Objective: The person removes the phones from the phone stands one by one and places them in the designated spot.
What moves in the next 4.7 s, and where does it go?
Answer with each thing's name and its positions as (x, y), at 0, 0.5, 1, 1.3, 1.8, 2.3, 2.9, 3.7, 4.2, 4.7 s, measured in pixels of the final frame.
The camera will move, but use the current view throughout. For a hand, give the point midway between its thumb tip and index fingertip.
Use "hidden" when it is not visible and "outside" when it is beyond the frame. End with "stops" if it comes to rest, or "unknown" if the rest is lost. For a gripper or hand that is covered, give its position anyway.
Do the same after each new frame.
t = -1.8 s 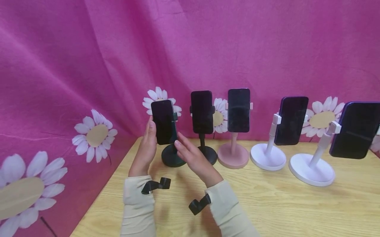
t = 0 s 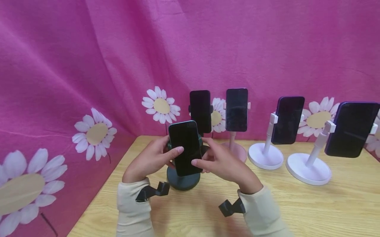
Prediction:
dark green phone stand: (183, 178) (198, 183) (213, 188) (214, 185) (212, 184) (211, 184) (215, 185) (215, 194) (217, 170) (218, 169)
phone with light green edges: (186, 148) (203, 154) (216, 155) (214, 153) (214, 151) (215, 150) (219, 151) (210, 157) (243, 160) (258, 184)
left hand: (188, 143) (205, 148) (217, 150) (215, 147) (209, 148) (201, 149) (200, 149) (206, 147) stops
right hand: (197, 149) (212, 169) (222, 169) (214, 165) (212, 158) (212, 155) (218, 151) (208, 160) (238, 161) (258, 180)

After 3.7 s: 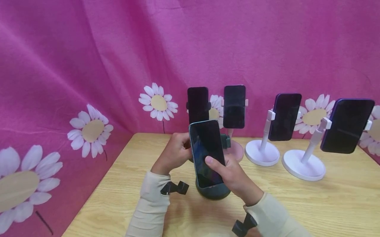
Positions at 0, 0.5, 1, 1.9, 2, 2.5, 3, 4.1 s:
dark green phone stand: (213, 190) (215, 166) (216, 166) (216, 165) (216, 166) (215, 166) (208, 166) (165, 144)
phone with light green edges: (208, 153) (245, 155) (269, 177) (264, 186) (264, 186) (258, 188) stops
left hand: (204, 144) (203, 146) (203, 146) (203, 147) (203, 147) (206, 146) (196, 146) (153, 122)
right hand: (206, 157) (236, 158) (255, 176) (258, 195) stops

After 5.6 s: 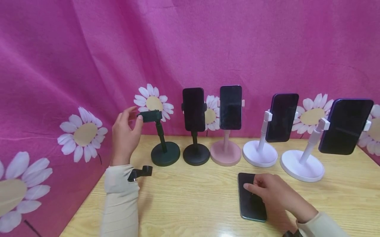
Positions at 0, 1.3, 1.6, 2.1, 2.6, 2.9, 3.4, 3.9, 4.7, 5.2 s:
black phone stand: (195, 140) (195, 140) (195, 141) (197, 147) (205, 161) (210, 166) (213, 172) stops
black phone: (194, 109) (194, 109) (194, 111) (197, 116) (206, 126) (214, 132) (218, 136) (216, 136) (218, 137) (220, 137)
left hand: (144, 112) (184, 115) (185, 115) (185, 119) (194, 127) (200, 133) (204, 141) (203, 134) (207, 133) (206, 132)
right hand: (249, 185) (203, 131) (206, 131) (211, 133) (219, 143) (225, 150) (229, 154) (216, 150) (215, 146) (216, 143)

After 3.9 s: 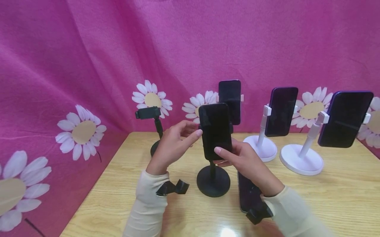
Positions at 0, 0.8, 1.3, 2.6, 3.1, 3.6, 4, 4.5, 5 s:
black phone: (216, 132) (216, 132) (218, 132) (216, 135) (214, 137) (243, 139) (263, 165) (279, 183) (278, 188)
right hand: (215, 146) (214, 141) (216, 139) (214, 139) (213, 138) (239, 144) (263, 169) (276, 188) (276, 193)

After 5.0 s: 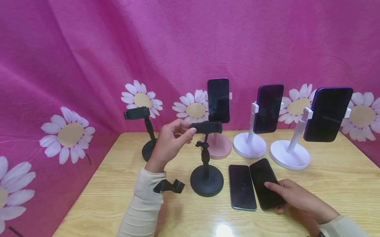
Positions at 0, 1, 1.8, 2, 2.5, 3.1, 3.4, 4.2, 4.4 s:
black phone stand: (205, 159) (205, 160) (205, 160) (204, 160) (188, 148) (182, 139) (182, 136) (181, 132) (181, 132)
left hand: (197, 129) (196, 130) (197, 129) (195, 128) (178, 118) (173, 110) (172, 107) (171, 105) (169, 105)

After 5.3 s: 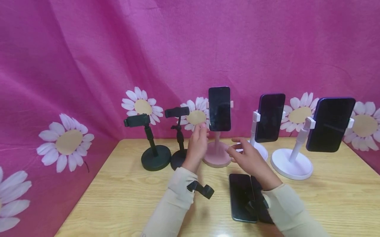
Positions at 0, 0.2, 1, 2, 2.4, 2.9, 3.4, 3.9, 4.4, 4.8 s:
pink phone stand: (217, 140) (217, 140) (217, 141) (214, 145) (215, 147) (209, 167) (206, 185) stops
phone with lilac edges: (220, 109) (220, 109) (220, 109) (217, 114) (219, 112) (212, 129) (209, 147) stops
left hand: (207, 124) (206, 118) (207, 117) (207, 121) (208, 119) (202, 136) (197, 155) (197, 157) (197, 156) (194, 146)
right hand: (229, 143) (228, 130) (222, 126) (223, 130) (224, 131) (218, 149) (216, 167) (216, 170) (217, 170) (211, 160)

